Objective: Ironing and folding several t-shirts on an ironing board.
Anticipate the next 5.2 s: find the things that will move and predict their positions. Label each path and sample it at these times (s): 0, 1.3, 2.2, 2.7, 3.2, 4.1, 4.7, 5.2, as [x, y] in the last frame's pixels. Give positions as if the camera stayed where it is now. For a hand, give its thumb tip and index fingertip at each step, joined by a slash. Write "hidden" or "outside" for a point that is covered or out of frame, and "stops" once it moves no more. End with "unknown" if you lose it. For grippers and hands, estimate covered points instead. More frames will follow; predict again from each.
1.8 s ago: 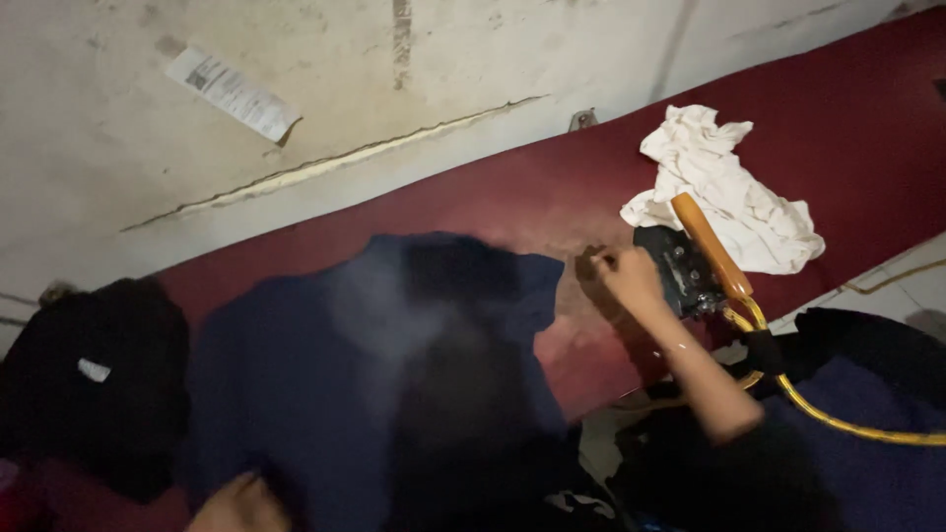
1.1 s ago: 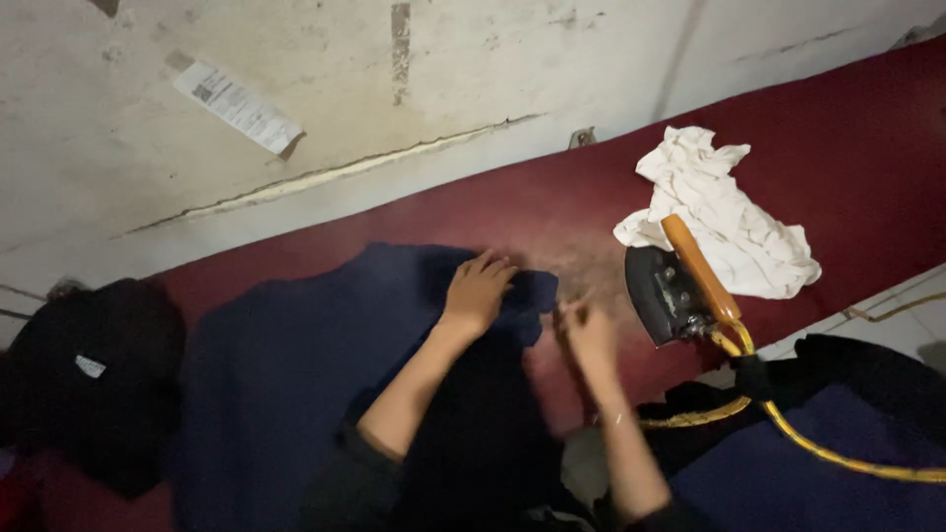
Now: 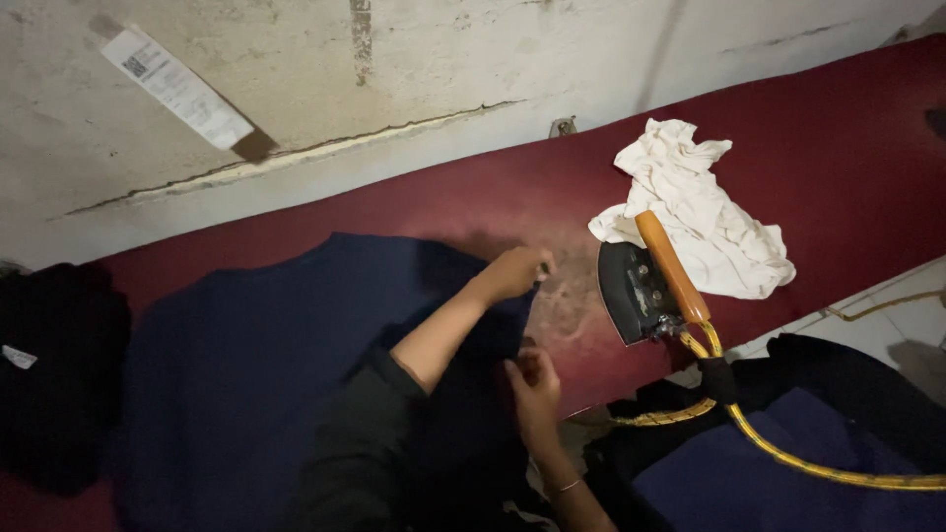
navy t-shirt with bear print: [318, 387] [280, 407] [273, 442] [273, 442] [273, 442] [273, 442] [280, 373] [60, 34]
black iron with wooden handle: [647, 285] [647, 285] [647, 285] [629, 280] [404, 288] [450, 359] stops
left hand: [541, 273]/[550, 269] [505, 306]/[484, 254] [520, 335]/[515, 282] [383, 411]/[360, 349] [226, 513]/[201, 497] [155, 420]/[150, 393] outside/[2, 217] outside
right hand: [508, 363]/[518, 354] [524, 281]/[530, 266] [640, 295]/[675, 267] [658, 273]/[666, 245] [478, 239]/[480, 219] [577, 221]/[601, 195] [471, 108]/[471, 106] unknown

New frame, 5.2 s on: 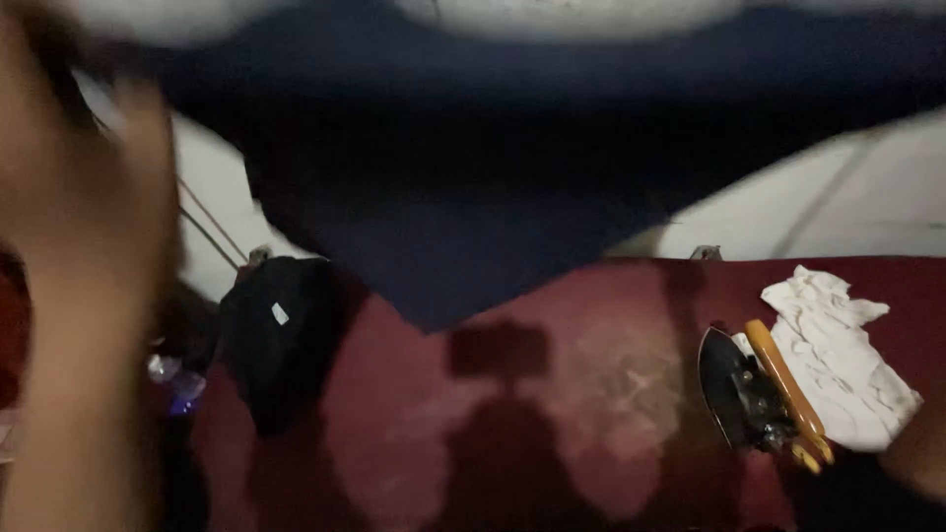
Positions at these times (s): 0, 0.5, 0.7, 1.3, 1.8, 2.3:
navy t-shirt with bear print: [473, 148] [450, 442] [448, 447] [405, 427] [452, 427] [699, 488]
left hand: [237, 290]/[237, 296] outside outside [434, 489]/[427, 457] [420, 367]/[386, 276] [690, 447]/[713, 416]

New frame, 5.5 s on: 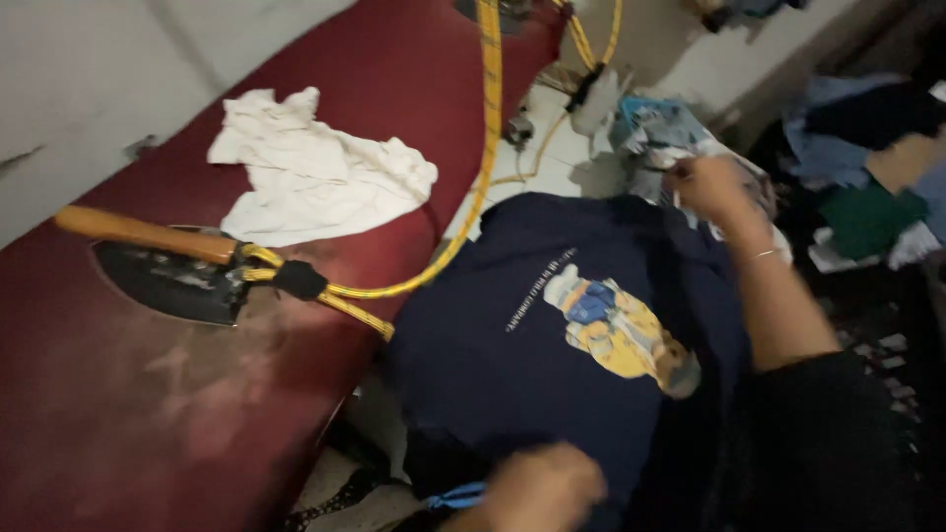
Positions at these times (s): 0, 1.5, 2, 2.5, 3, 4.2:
navy t-shirt with bear print: [569, 340] [569, 304] [584, 316] [599, 319] [595, 334] [560, 350]
left hand: [535, 527]/[527, 504] [428, 452]/[440, 441] [435, 424]/[440, 412] [434, 387]/[431, 375] [419, 408]/[413, 408] [387, 397]/[382, 391]
right hand: [671, 189]/[678, 182] [537, 129]/[532, 139] [497, 201]/[502, 186] [468, 321]/[462, 312] [457, 362]/[456, 351] [698, 238]/[708, 227]

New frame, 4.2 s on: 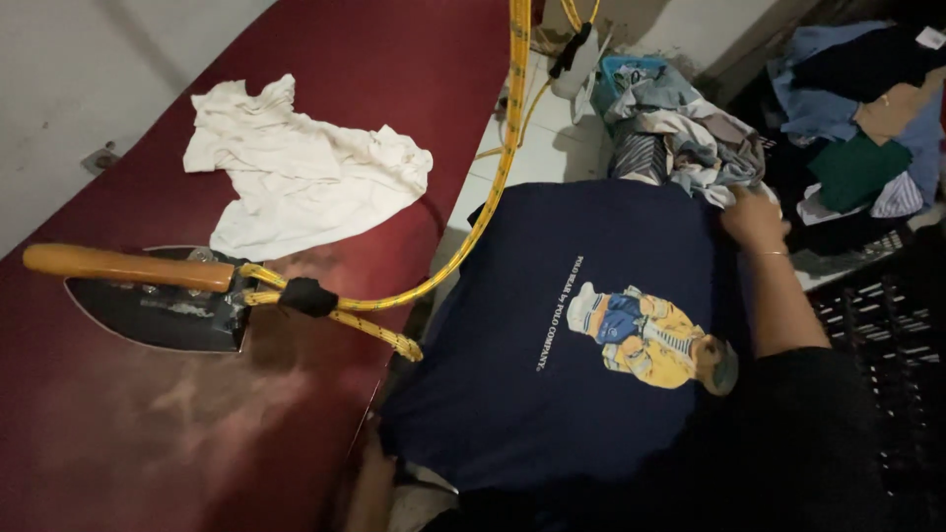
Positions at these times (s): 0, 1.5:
navy t-shirt with bear print: [576, 332] [598, 328]
left hand: [401, 394]/[394, 388] [376, 407]/[390, 405]
right hand: [715, 201]/[724, 188] [752, 362]/[772, 339]

